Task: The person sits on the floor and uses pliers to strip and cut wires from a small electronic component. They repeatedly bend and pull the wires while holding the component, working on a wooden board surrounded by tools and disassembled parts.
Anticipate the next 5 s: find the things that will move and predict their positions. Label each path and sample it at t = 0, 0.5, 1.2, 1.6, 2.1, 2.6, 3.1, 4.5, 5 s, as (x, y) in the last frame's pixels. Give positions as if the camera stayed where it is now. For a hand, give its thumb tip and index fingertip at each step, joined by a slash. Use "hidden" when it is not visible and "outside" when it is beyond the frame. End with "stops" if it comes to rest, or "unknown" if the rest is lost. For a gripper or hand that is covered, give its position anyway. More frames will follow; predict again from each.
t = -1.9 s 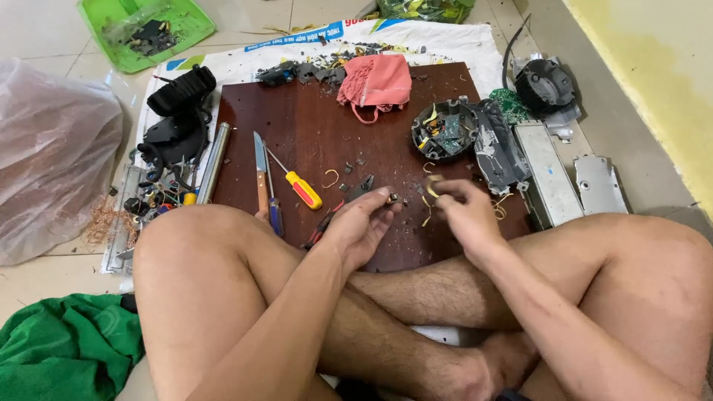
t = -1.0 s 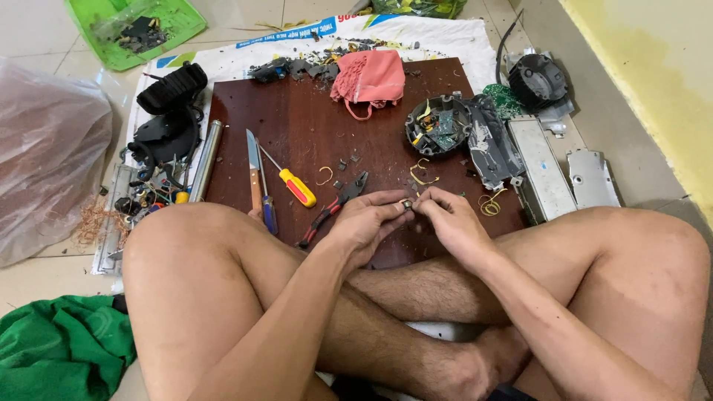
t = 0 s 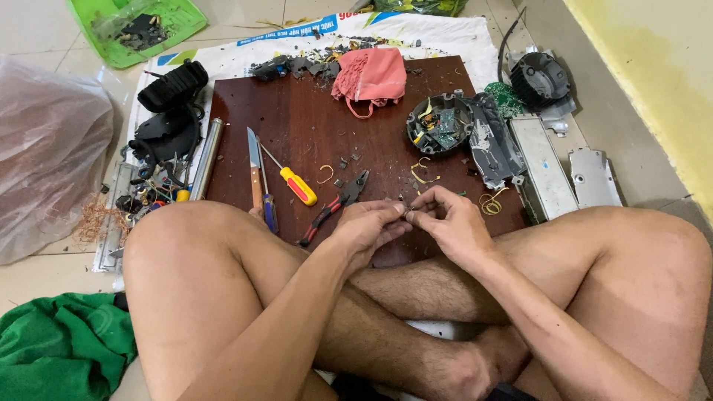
small black transformer bobbin: (405, 212) (403, 209) (408, 216) (407, 216) (398, 207) (390, 206) (391, 213) (400, 219) (401, 213)
thin copper wire strand: hidden hidden hidden hidden (405, 211) (404, 214) (399, 214) (431, 198) (420, 205)
left hand: (401, 207)/(403, 208) (398, 200)/(399, 205) (405, 209)/(404, 209) (408, 210)/(408, 207) (400, 200)/(399, 204) (389, 195)/(387, 206) (391, 202)/(389, 208) (403, 210)/(400, 211) (398, 203)/(392, 207)
right hand: (411, 221)/(410, 211) (415, 216)/(416, 201) (414, 221)/(414, 218) (414, 222)/(416, 218) (415, 221)/(420, 213) (415, 221)/(415, 219) (398, 221)/(407, 227) (460, 189)/(448, 197) (418, 209)/(419, 180)

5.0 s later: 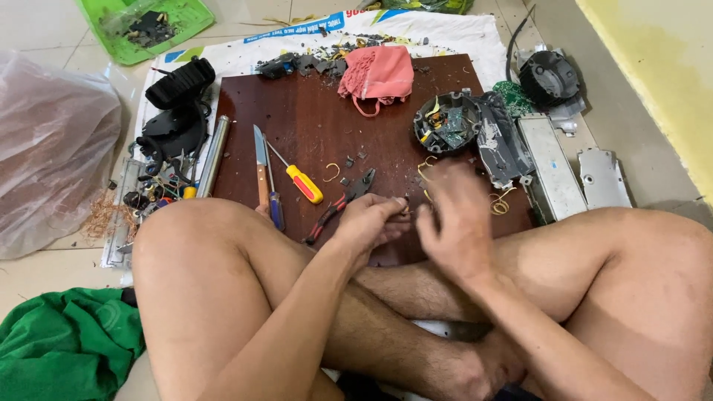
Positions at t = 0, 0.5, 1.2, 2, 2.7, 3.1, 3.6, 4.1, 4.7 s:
small black transformer bobbin: (404, 209) (406, 212) (389, 207) (396, 214) (401, 221) (410, 215) (376, 198) (373, 196) (408, 215)
thin copper wire strand: (424, 202) (412, 209) (406, 210) (419, 203) (412, 217) (418, 213) (396, 213) (401, 196) hidden
left hand: (402, 200)/(395, 204) (403, 203)/(398, 205) (387, 201)/(379, 199) (398, 207)/(393, 211) (404, 212)/(398, 217) (410, 205)/(408, 214) (369, 189)/(375, 197) (368, 183)/(369, 188) (410, 201)/(403, 204)
right hand: (422, 206)/(423, 177) (415, 216)/(419, 209) (417, 216)/(415, 215) (441, 201)/(440, 201) (408, 220)/(414, 221) (423, 206)/(423, 202) (409, 222)/(409, 221) (436, 200)/(433, 202) (405, 228)/(413, 213)

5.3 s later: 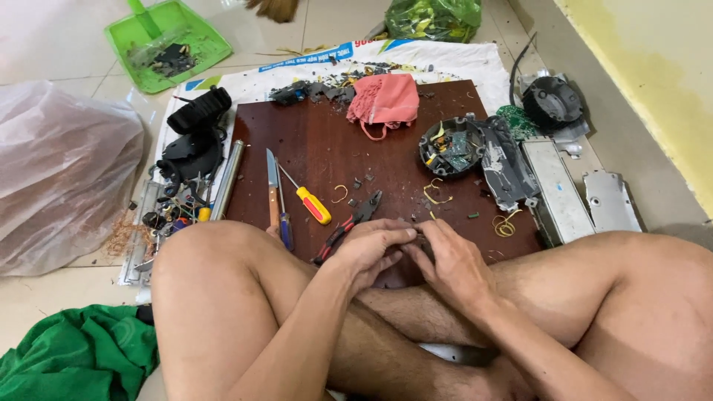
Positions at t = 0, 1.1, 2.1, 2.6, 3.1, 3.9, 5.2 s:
small black transformer bobbin: (416, 235) (401, 230) (404, 226) (397, 229) (409, 230) (390, 222) (411, 237)
left hand: (416, 235)/(411, 229) (397, 220)/(391, 221) (404, 217)/(398, 209) (400, 224)/(391, 220) (408, 226)/(404, 220) (384, 214)/(382, 214) (413, 227)/(408, 232)
right hand: (412, 252)/(414, 231) (425, 243)/(419, 236) (418, 240)/(415, 200) (412, 243)/(417, 242) (428, 233)/(429, 232) (432, 228)/(432, 231) (422, 242)/(424, 237)

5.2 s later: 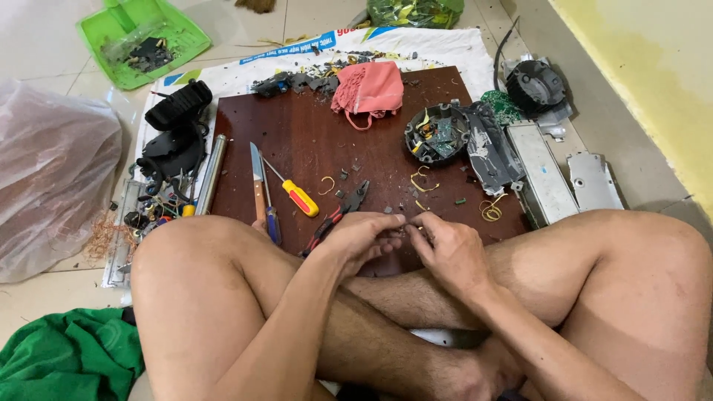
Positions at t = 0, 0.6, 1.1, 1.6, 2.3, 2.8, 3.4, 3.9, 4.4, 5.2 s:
small black transformer bobbin: (402, 228) (402, 229) (397, 218) (394, 217) (405, 222) (388, 211) (390, 224) (385, 213) (383, 211) (391, 219)
thin copper wire strand: hidden (410, 225) (513, 230) (506, 221) (502, 220) (509, 223) stops
left hand: (404, 218)/(399, 223) (401, 225)/(398, 225) (400, 207)/(394, 208) (391, 206)/(392, 208) (401, 221)/(408, 217) (387, 206)/(385, 204) (390, 214)/(382, 219) (383, 204)/(380, 211) (387, 204)/(377, 207) (382, 216)/(390, 206)
right hand: (413, 233)/(415, 228) (420, 223)/(420, 220) (402, 228)/(400, 195) (412, 227)/(420, 231) (414, 220)/(413, 223) (421, 220)/(421, 229) (401, 236)/(406, 232) (412, 227)/(413, 227) (426, 216)/(424, 218) (416, 225)/(416, 186)

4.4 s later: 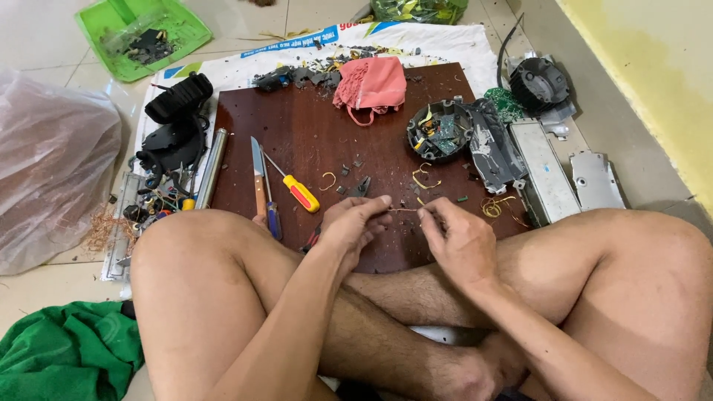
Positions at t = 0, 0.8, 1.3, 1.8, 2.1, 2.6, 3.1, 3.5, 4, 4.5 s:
small black transformer bobbin: (384, 208) (392, 216) (412, 224) (408, 213) (401, 218) (389, 224) (387, 236) (388, 238) (389, 240) hidden
thin copper wire strand: (510, 213) (512, 217) (494, 219) (505, 216) (501, 213) (493, 216) (464, 229) (457, 168) (517, 162) (451, 219)
left hand: (388, 201)/(378, 204) (383, 213)/(391, 203) (410, 217)/(403, 214) (403, 210)/(398, 208) (403, 230)/(403, 212) (389, 231)/(387, 219) (385, 248)/(389, 240) (386, 249)/(391, 242) (387, 250)/(390, 242) (419, 254)/(403, 220)
right hand: (427, 213)/(425, 215) (417, 223)/(417, 183) (407, 235)/(410, 220) (420, 216)/(417, 214) (417, 219)/(412, 220) (435, 204)/(426, 203) (486, 215)/(487, 215) (523, 136)/(515, 139) (536, 164)/(532, 168) (467, 183)/(465, 188)

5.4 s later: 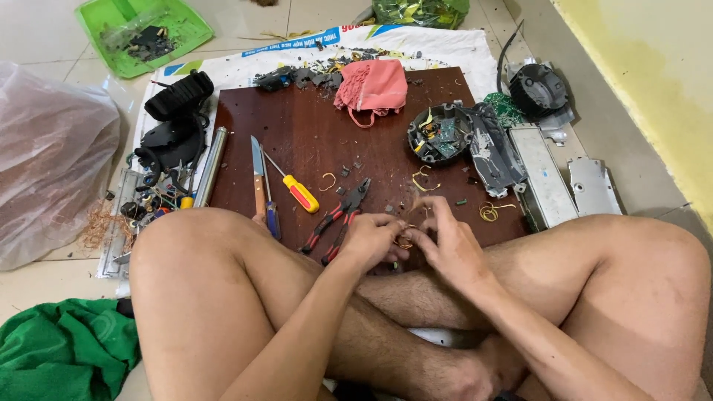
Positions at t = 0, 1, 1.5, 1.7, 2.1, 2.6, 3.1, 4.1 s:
small black transformer bobbin: hidden (394, 269) (394, 269) (394, 264) (397, 244) (402, 216) stops
thin copper wire strand: (410, 229) (400, 226) (204, 117) (173, 151) (108, 222) stops
left hand: (401, 225)/(402, 224) (399, 213)/(398, 212) (165, 123)/(180, 129) (120, 154)/(130, 149) (356, 218)/(347, 215) (403, 233)/(403, 214) (395, 222)/(401, 219) (393, 227)/(396, 221)
right hand: (409, 234)/(415, 204) (418, 211)/(411, 221) (408, 230)/(410, 230) (393, 251)/(404, 241) (398, 255)/(398, 241) (414, 212)/(408, 203) (413, 215)/(408, 211) (411, 210)/(410, 214)

